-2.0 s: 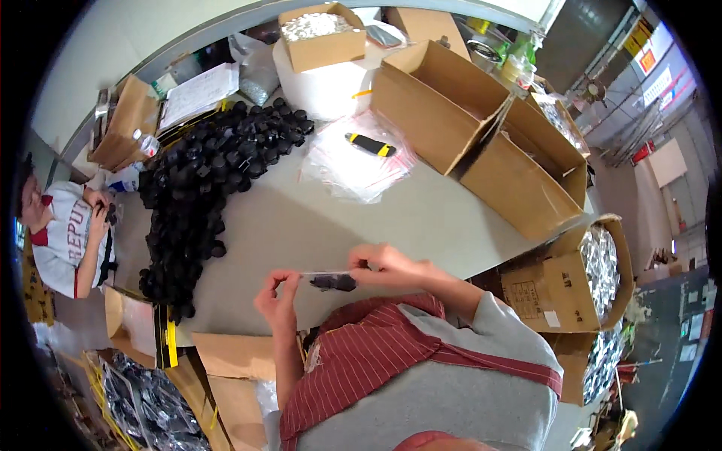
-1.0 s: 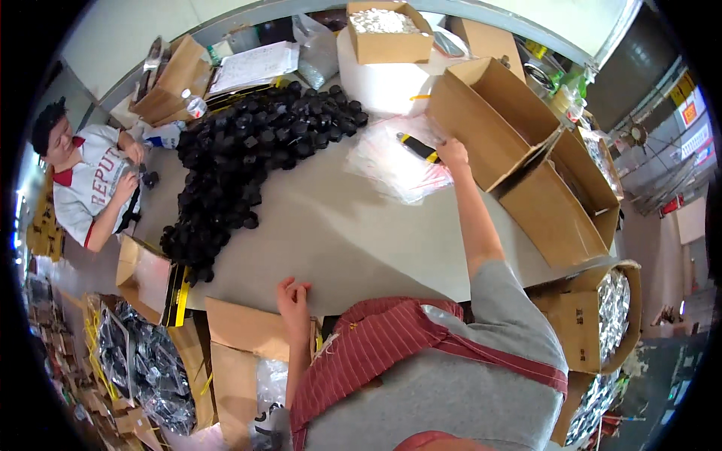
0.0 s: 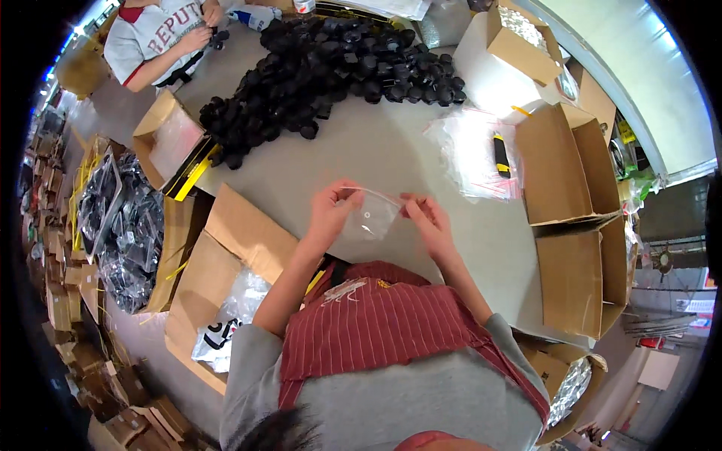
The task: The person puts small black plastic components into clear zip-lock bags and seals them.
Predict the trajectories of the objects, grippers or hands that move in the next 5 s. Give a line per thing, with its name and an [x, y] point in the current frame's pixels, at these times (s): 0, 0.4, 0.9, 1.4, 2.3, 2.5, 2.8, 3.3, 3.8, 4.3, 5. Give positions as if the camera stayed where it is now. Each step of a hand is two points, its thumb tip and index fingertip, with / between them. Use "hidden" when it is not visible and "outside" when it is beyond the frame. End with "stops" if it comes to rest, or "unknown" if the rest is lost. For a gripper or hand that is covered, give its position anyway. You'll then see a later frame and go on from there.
clear zip-lock bag: [371, 216] [381, 204] [360, 211] [348, 222] [300, 169] [249, 178] [249, 180] [312, 172] [338, 183] [337, 184] [327, 194]
black plastic component: hidden hidden hidden hidden hidden [306, 134] [315, 141] [372, 190] [368, 202] stops
left hand: [361, 196]/[362, 190] [363, 209]/[360, 199] [324, 187]/[319, 185] [376, 221]/[377, 234] [299, 201]/[290, 194] [256, 202]/[251, 198] [258, 198]/[257, 197] [328, 193]/[324, 186] [352, 208]/[350, 199] [352, 205]/[350, 195] [352, 208]/[356, 193]
right hand: [408, 208]/[405, 198] [397, 193]/[393, 188] [393, 220]/[395, 223] [378, 231]/[378, 236] [337, 176]/[326, 157] [309, 155]/[302, 134] [313, 154]/[312, 133] [376, 185]/[367, 182] [376, 201]/[378, 201] [366, 202]/[373, 202] [366, 217]/[364, 212]

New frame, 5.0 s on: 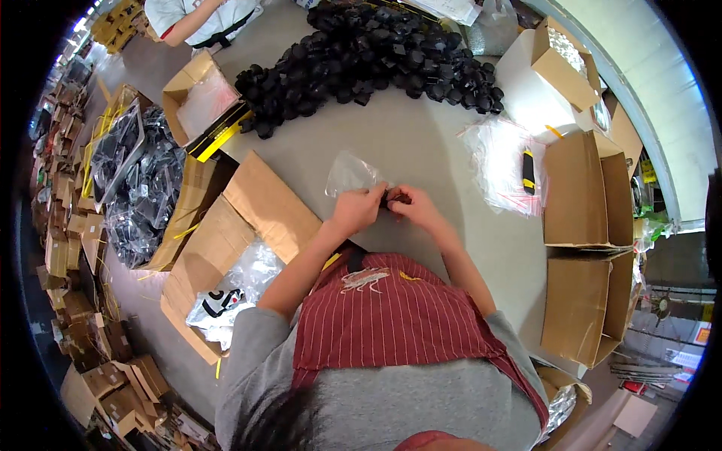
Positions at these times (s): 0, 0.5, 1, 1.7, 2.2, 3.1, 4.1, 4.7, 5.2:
clear zip-lock bag: [354, 178] [354, 168] [358, 178] [341, 184] [364, 173] [363, 169] stops
black plastic component: [393, 198] [387, 193] [389, 186] [367, 190] [370, 180] [363, 167] [352, 160] stops
black plastic component: hidden hidden hidden hidden hidden hidden [366, 94] [421, 180] [430, 188]
left hand: [377, 197]/[383, 183] [369, 191]/[367, 179] [379, 202]/[378, 196] [365, 199]/[364, 190] [372, 208]/[374, 196] [369, 200]/[364, 194] [367, 201]/[361, 197] stops
right hand: [389, 208]/[388, 203] [386, 204]/[389, 186] [391, 195]/[394, 190] [379, 211]/[376, 191] [371, 202]/[373, 197] [373, 206]/[362, 180] [364, 120]/[360, 96] [431, 187]/[428, 172] [421, 199]/[431, 182]

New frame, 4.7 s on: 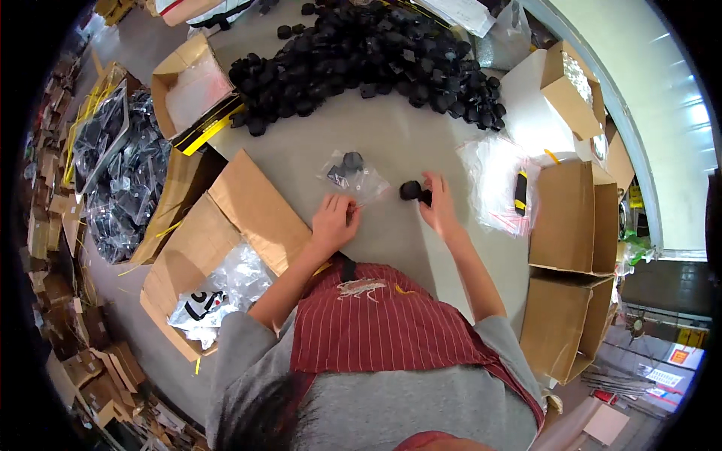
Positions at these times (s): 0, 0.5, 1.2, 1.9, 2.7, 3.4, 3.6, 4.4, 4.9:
clear zip-lock bag: [354, 177] [354, 176] [358, 184] [362, 186] [361, 193] [381, 223] [380, 222] [372, 235] [370, 228]
black plastic component: [415, 193] [423, 202] [388, 208] [378, 197] hidden hidden hidden hidden hidden
left hand: [357, 210]/[352, 206] [358, 210]/[351, 204] [374, 223]/[369, 218] [378, 226]/[372, 220] [362, 219]/[360, 216] [376, 220]/[377, 213] [371, 215]/[370, 210] [372, 219]/[377, 214] [365, 212]/[366, 208]
right hand: [424, 200]/[422, 185] [413, 212]/[424, 196] [405, 204]/[393, 201] [384, 220]/[388, 220] [400, 228]/[395, 215] [398, 228]/[401, 223] [398, 229]/[399, 221] [386, 223]/[388, 216] [395, 231]/[398, 226]

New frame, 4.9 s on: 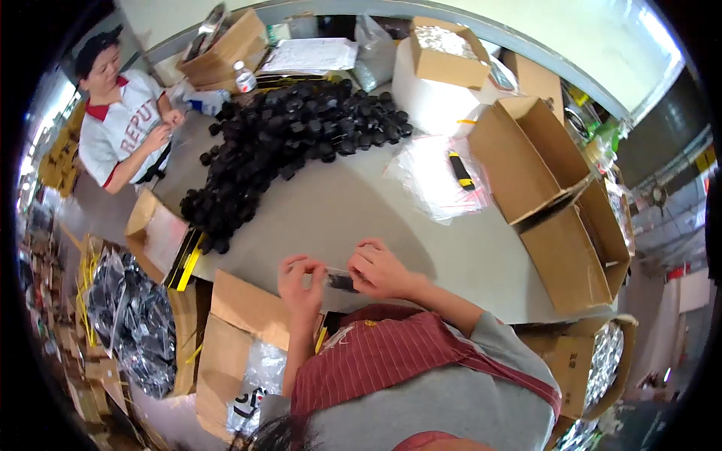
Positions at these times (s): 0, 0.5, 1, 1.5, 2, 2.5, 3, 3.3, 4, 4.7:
clear zip-lock bag: [341, 281] [425, 251] [588, 217] stops
clear zip-lock bag: hidden hidden hidden [438, 175] [443, 169] [330, 244] [330, 250] [332, 253] [329, 275] [332, 260]
left hand: [323, 271]/[321, 267] [310, 252]/[310, 250] [318, 268]/[316, 263] [320, 277]/[320, 271] [330, 270]/[323, 262] [325, 245]/[337, 231] [323, 250]/[339, 234] [319, 253]/[333, 239] [356, 271]/[358, 280] [343, 272]/[340, 268]
right hand: [356, 272]/[354, 267] [457, 232]/[453, 234] [542, 185]/[540, 182] [444, 173]/[445, 175] [454, 183]/[454, 181] [377, 243]/[381, 217] [366, 250]/[356, 242] [370, 250]/[367, 251] [352, 285]/[357, 287] [364, 255]/[355, 239]

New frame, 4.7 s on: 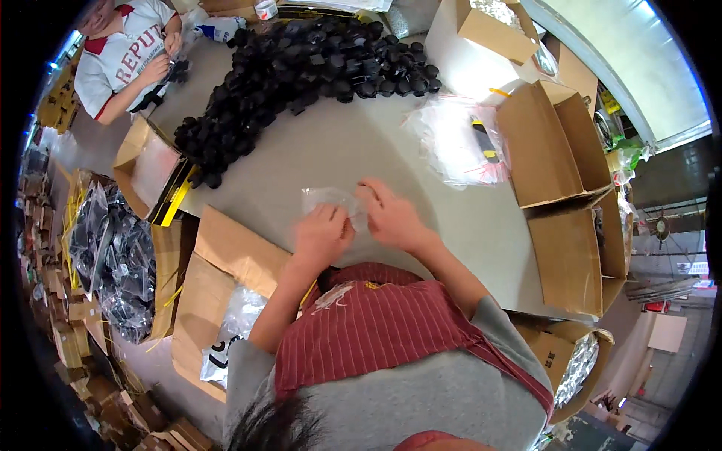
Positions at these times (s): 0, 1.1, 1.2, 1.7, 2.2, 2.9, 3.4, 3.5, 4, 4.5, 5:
clear zip-lock bag: [334, 207] [273, 183] [274, 177] [310, 192] [316, 198] [312, 198] [314, 198] [313, 200] [302, 208] [303, 197] [298, 202]
black plastic component: hidden [354, 159] [365, 189] [385, 188] [353, 221] [362, 214] [347, 216] [348, 216] [338, 216] [327, 198] [308, 199]
black plastic component: hidden [376, 128] [367, 145] [362, 160] stops
left hand: [343, 223]/[342, 218] [286, 201]/[283, 199] [285, 193]/[282, 188] [316, 216]/[318, 195] [331, 222]/[332, 208] [325, 215]/[325, 199] [330, 218]/[335, 199] [329, 219]/[333, 198] [331, 225]/[330, 197] [321, 219]/[315, 202] [322, 222]/[320, 207]
right hand: [370, 208]/[364, 189] [372, 169]/[356, 149] [378, 183]/[362, 172] [386, 201]/[396, 182] [363, 224]/[353, 209] [364, 232]/[359, 205] [368, 234]/[345, 225] [363, 228]/[345, 212] [347, 230]/[334, 207] [334, 216]/[334, 194] [328, 215]/[325, 202]

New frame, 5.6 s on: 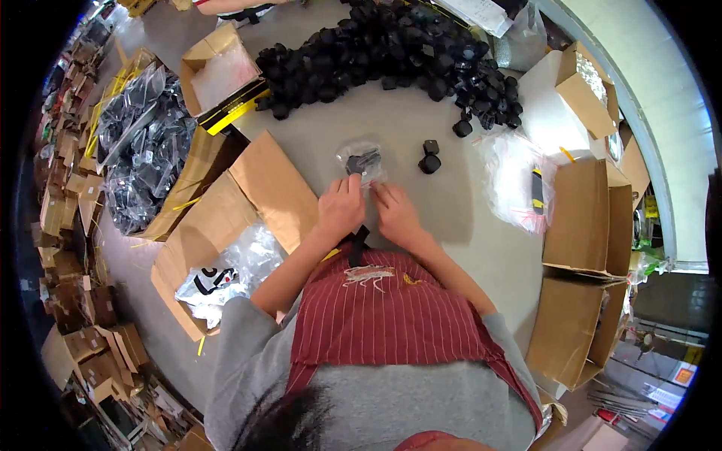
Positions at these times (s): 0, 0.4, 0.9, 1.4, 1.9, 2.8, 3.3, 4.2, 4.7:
black plastic component: [361, 162] [353, 163] [355, 152] [345, 151] [347, 150] [348, 166] [351, 165] hidden hidden
black plastic component: [430, 158] [430, 158] [430, 158] [430, 158] [420, 178] [384, 188] [381, 185] [374, 169] [368, 181]
left hand: [359, 190]/[357, 184] [372, 196]/[370, 193] [366, 193]/[364, 180] [362, 188]/[363, 176] [357, 191]/[357, 184] [379, 197]/[375, 192] [378, 198]/[379, 191] [371, 198]/[369, 191] [365, 211]/[361, 205]
right hand: [381, 209]/[376, 193] [359, 209]/[353, 180] [356, 202]/[353, 169] [372, 203]/[360, 183] [424, 190]/[422, 169] [384, 184]/[379, 197] [387, 195]/[381, 196] [375, 194]/[380, 202] [380, 215]/[376, 201]

